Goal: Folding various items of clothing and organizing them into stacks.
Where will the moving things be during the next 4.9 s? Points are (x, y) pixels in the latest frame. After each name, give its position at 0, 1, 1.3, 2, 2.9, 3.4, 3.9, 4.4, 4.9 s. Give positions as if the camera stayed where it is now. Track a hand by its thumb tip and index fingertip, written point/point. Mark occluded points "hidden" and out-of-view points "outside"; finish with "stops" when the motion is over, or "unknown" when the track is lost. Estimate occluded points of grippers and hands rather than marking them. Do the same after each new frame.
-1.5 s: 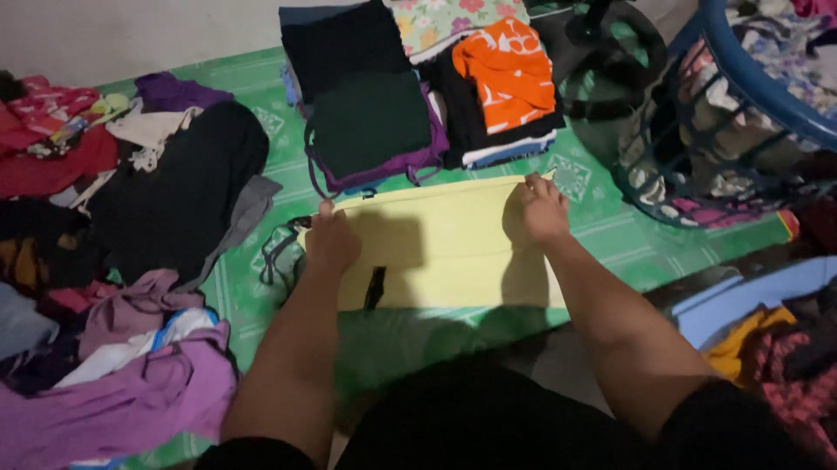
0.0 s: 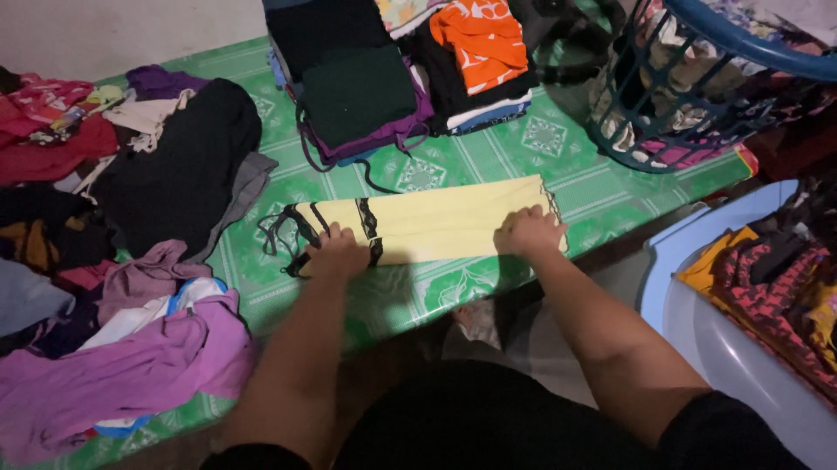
yellow camisole with black trim: (429, 226) (424, 226) (412, 225) (388, 223) (366, 236) (394, 233) (401, 242) (387, 192) (360, 110)
left hand: (366, 251)/(347, 234) (401, 254)/(383, 227) (440, 211)/(417, 199) (372, 197)/(371, 198) (331, 255)/(316, 234) (360, 237)/(330, 239) (360, 240)/(329, 237) (345, 198)/(338, 194) (314, 122)/(310, 116)
right hand: (503, 234)/(510, 220) (515, 225)/(534, 225) (488, 201)/(505, 179) (451, 219)/(441, 207) (424, 252)/(421, 240) (441, 220)/(451, 226) (451, 227)/(458, 195) (441, 179)/(428, 151) (416, 104)/(401, 71)

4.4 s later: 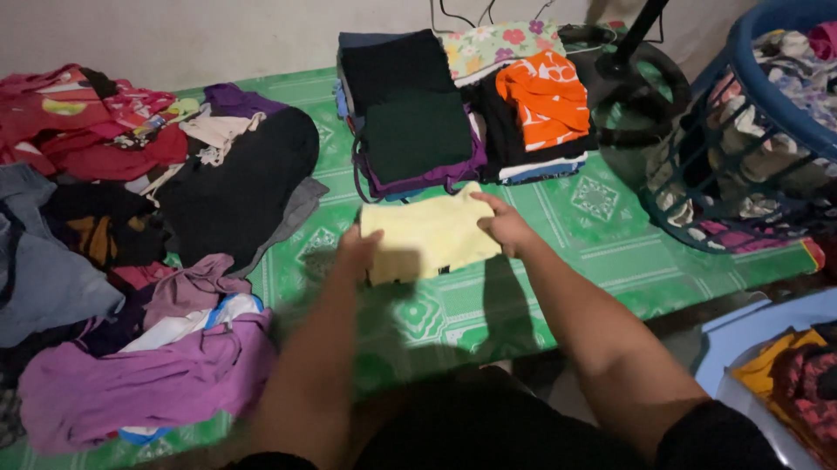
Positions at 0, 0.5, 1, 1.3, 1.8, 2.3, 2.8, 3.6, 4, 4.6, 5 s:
yellow camisole with black trim: (428, 236) (412, 154) (410, 126) (401, 125) (403, 137) stops
black pants: (238, 189) (238, 189) (238, 189) (238, 189) (238, 189) (238, 189) (238, 189) (348, 266) (387, 285) (410, 296) (425, 296)
left hand: (381, 232)/(376, 227) (363, 155)/(360, 148) (367, 134)/(352, 118) (400, 152)/(368, 113) (405, 184)/(390, 141) (401, 180)/(379, 143) (294, 217)/(272, 213) (388, 226)/(389, 229) (353, 267)/(310, 241) (410, 273)/(417, 273) (360, 227)/(351, 248)
right hand: (480, 227)/(470, 198) (465, 151)/(454, 119) (463, 123)/(459, 98) (436, 132)/(434, 105) (424, 162)/(442, 130) (424, 165)/(439, 129) (400, 196)/(398, 168) (390, 241)/(368, 208) (449, 252)/(421, 251) (407, 255)/(412, 250) (461, 274)/(454, 261)

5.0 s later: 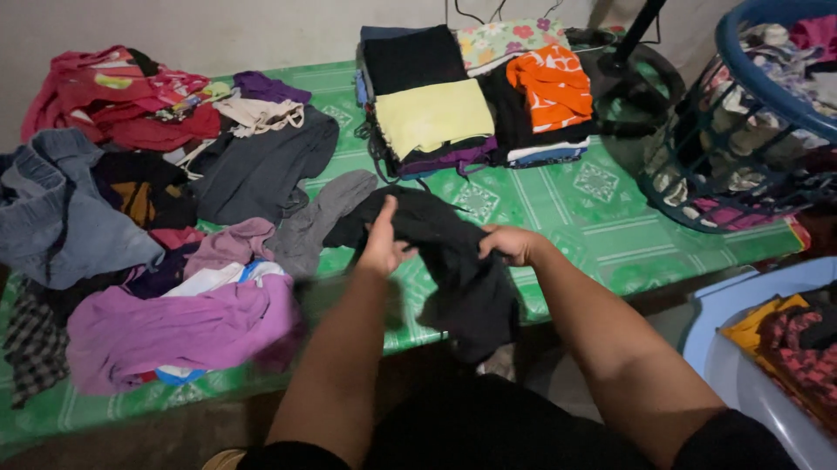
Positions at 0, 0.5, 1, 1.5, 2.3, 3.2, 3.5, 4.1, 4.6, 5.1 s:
black pants: (451, 261) (452, 264) (488, 252) (464, 227) (462, 244) (463, 223) (479, 174) (463, 232) (467, 241) (444, 241)
small gray garment: (318, 222) (318, 222) (318, 222) (318, 222) (318, 222) (318, 222) (318, 222) (318, 222) (318, 222) (324, 202)
left hand: (388, 197)/(375, 221) (481, 225)/(483, 219) (443, 276)/(435, 260) (411, 169)/(390, 149) (408, 217)/(403, 232) (386, 202)/(374, 187) (379, 168)/(370, 154) (381, 254)/(384, 244) (383, 256)/(347, 246) (349, 237)/(313, 232)
right hand: (481, 249)/(474, 237) (474, 186)/(470, 202) (562, 175)/(558, 169) (576, 184)/(590, 163) (536, 246)/(519, 223) (528, 208)/(533, 198) (541, 182)/(554, 175) (538, 257)/(549, 231) (528, 242)/(542, 221) (488, 227)/(492, 203)

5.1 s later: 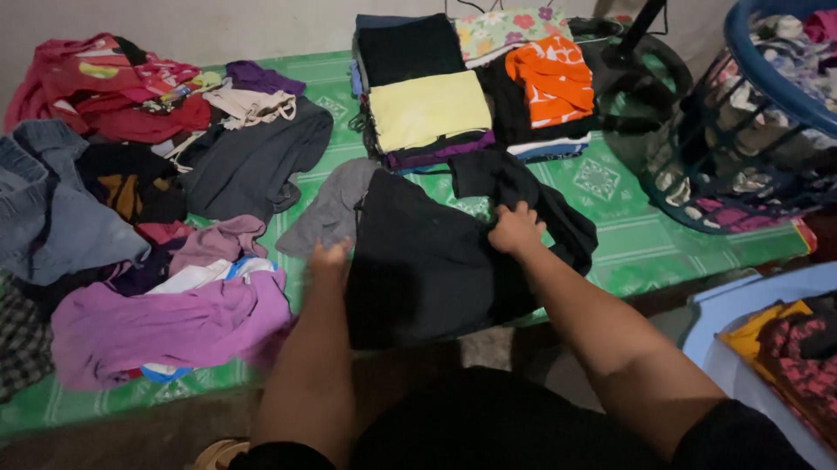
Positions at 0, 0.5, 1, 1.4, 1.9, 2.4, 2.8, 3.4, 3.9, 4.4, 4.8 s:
black pants: (451, 258) (400, 246) (400, 246) (400, 246) (438, 240) (435, 251) (345, 237) (312, 234) (275, 261) (296, 269) (330, 274)
small gray garment: (327, 211) (300, 209) (235, 168) (186, 185) stops
left hand: (353, 241)/(315, 235) (290, 216)/(282, 223) (241, 206)/(214, 188) (176, 212)/(190, 198) (344, 229)/(328, 216) (385, 250)/(364, 244) (283, 208)/(272, 199) (264, 242)/(254, 223) (207, 260)/(182, 262) (298, 324)/(282, 270) (359, 318)/(360, 298)
right hand: (495, 234)/(500, 208) (373, 217)/(379, 205) (306, 174)/(318, 164) (311, 171)/(314, 169) (445, 213)/(463, 182) (442, 226)/(453, 224) (375, 201)/(376, 180) (357, 257)/(359, 232) (355, 270)/(370, 240) (444, 273)/(463, 250) (491, 282)/(513, 261)

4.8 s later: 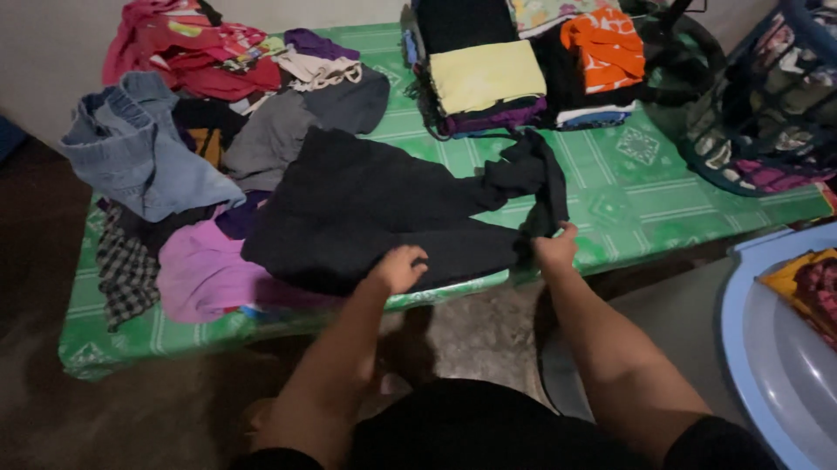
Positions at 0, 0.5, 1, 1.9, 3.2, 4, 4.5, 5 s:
black pants: (405, 215) (400, 212) (397, 220) (408, 219) (430, 215) (439, 204) (433, 211) (435, 195)
left hand: (418, 267)/(417, 250) (412, 296)/(408, 261) (437, 224)/(438, 214) (453, 200)/(447, 195) (479, 237)/(468, 215) (418, 162)/(416, 153) (407, 177)/(404, 176) (447, 169)/(439, 159)
right hand: (536, 239)/(558, 220) (527, 234)/(532, 199) (557, 238)/(563, 195) (608, 184)/(597, 183) (586, 235)/(604, 215) (514, 150)/(524, 137) (504, 159)/(511, 151) (545, 177)/(571, 148)

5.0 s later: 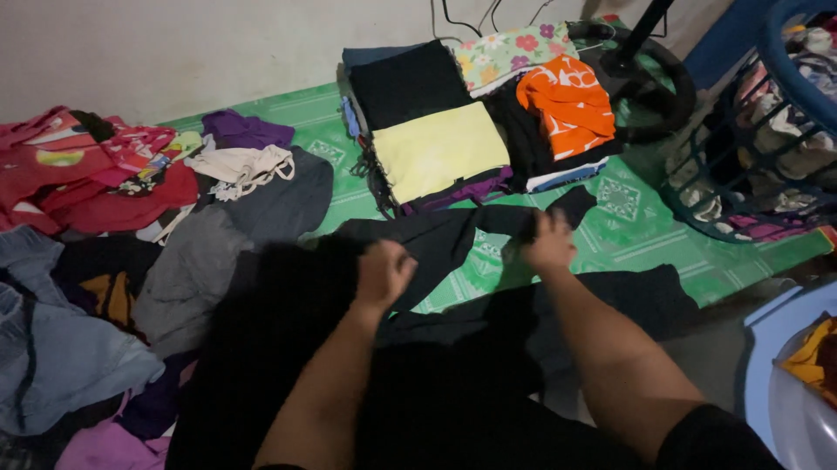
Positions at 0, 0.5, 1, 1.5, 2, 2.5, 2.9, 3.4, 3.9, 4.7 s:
black pants: (399, 326) (386, 329) (388, 332) (380, 330) (389, 323) (384, 324) (387, 325) (395, 323) (392, 340) (393, 332)
left hand: (412, 264)/(402, 252) (422, 299)/(405, 281) (435, 286)/(423, 279) (491, 296)/(485, 278) (499, 268)/(480, 269) (484, 278)/(483, 246) (496, 283)/(479, 247) (509, 280)/(477, 241) (447, 254)/(424, 221) (489, 299)/(463, 248)
right hand: (525, 251)/(550, 214) (521, 267)/(517, 243) (579, 243)/(581, 229) (587, 246)/(621, 233) (609, 225)/(609, 224) (592, 243)/(593, 217) (604, 234)/(616, 201) (578, 237)/(577, 208) (590, 245)/(592, 211) (600, 286)/(602, 233)

